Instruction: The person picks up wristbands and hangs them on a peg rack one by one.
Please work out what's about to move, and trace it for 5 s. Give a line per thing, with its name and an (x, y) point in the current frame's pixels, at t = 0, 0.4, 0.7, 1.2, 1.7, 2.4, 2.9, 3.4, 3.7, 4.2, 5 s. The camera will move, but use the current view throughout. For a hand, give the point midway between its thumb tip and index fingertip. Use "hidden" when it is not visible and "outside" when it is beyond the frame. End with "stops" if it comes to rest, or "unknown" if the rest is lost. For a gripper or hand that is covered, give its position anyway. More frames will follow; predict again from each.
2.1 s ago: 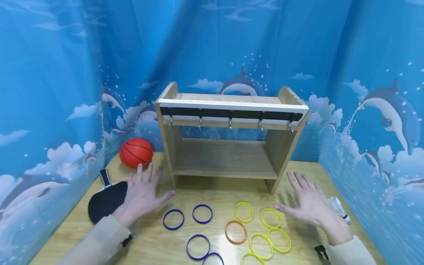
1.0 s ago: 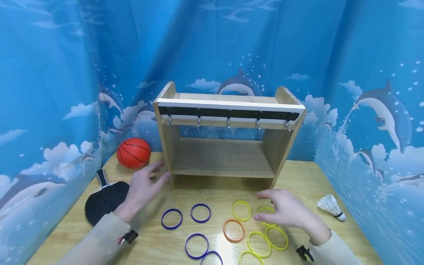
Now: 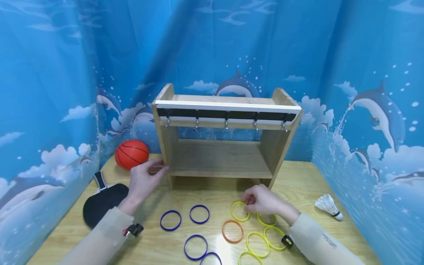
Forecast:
yellow wristband: (240, 211) (240, 211) (240, 212) (241, 211) (240, 210) (229, 198) (217, 183) (204, 168) (198, 161) (185, 146) (171, 133)
right hand: (242, 207) (241, 205) (242, 205) (243, 204) (242, 201) (234, 191) (224, 177) (213, 164) (208, 157) (195, 146) (179, 140)

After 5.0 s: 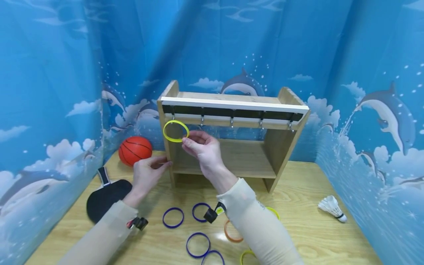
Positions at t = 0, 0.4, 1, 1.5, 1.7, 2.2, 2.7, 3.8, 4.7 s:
orange wristband: (233, 231) (233, 231) (233, 231) (233, 231) (233, 231) (233, 231) (236, 230) (234, 230) (208, 200)
right hand: (184, 138) (183, 143) (197, 172) (220, 193) (226, 202) (233, 218) (234, 224) (234, 221) (209, 194)

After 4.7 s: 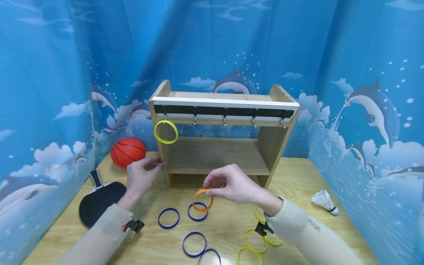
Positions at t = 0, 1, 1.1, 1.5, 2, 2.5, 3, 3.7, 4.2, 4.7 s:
orange wristband: (203, 199) (169, 143) (167, 139) (167, 128) (165, 132) stops
right hand: (204, 193) (180, 139) (178, 136) (176, 126) (174, 137) (179, 146) (205, 164) (248, 187) (262, 203) (264, 207)

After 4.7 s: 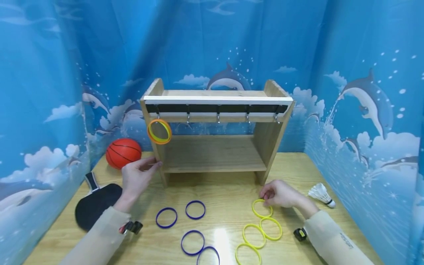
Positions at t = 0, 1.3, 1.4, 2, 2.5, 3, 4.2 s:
yellow wristband: (262, 208) (263, 207) (263, 206) (253, 192) (233, 162) (206, 136) (186, 131)
right hand: (262, 203) (263, 200) (263, 199) (255, 188) (241, 158) (217, 132) (195, 135)

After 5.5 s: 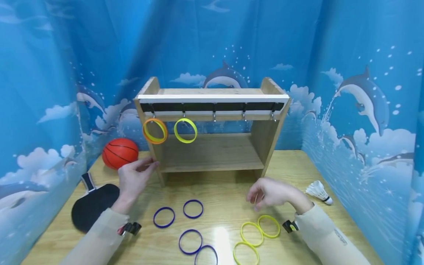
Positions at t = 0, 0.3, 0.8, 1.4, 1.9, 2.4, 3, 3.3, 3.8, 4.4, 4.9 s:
yellow wristband: (268, 226) (268, 226) (268, 226) (271, 227) (271, 227) (267, 220) (243, 202) (221, 175) (192, 138) (185, 126) (185, 129)
right hand: (251, 207) (260, 216) (263, 220) (264, 219) (265, 218) (265, 213) (244, 194) (227, 168) (205, 134) (196, 129) (195, 136)

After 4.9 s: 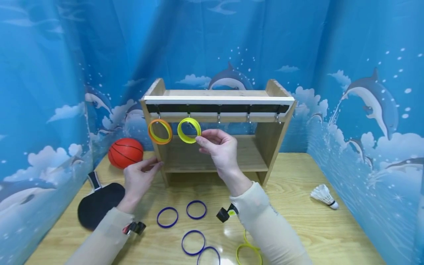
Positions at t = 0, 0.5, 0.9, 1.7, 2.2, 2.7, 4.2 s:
yellow wristband: (252, 239) (252, 239) (252, 239) (252, 239) (252, 239) (255, 237) (251, 223)
right hand: (199, 137) (205, 143) (216, 158) (249, 217) (254, 228) (253, 229) (252, 215)

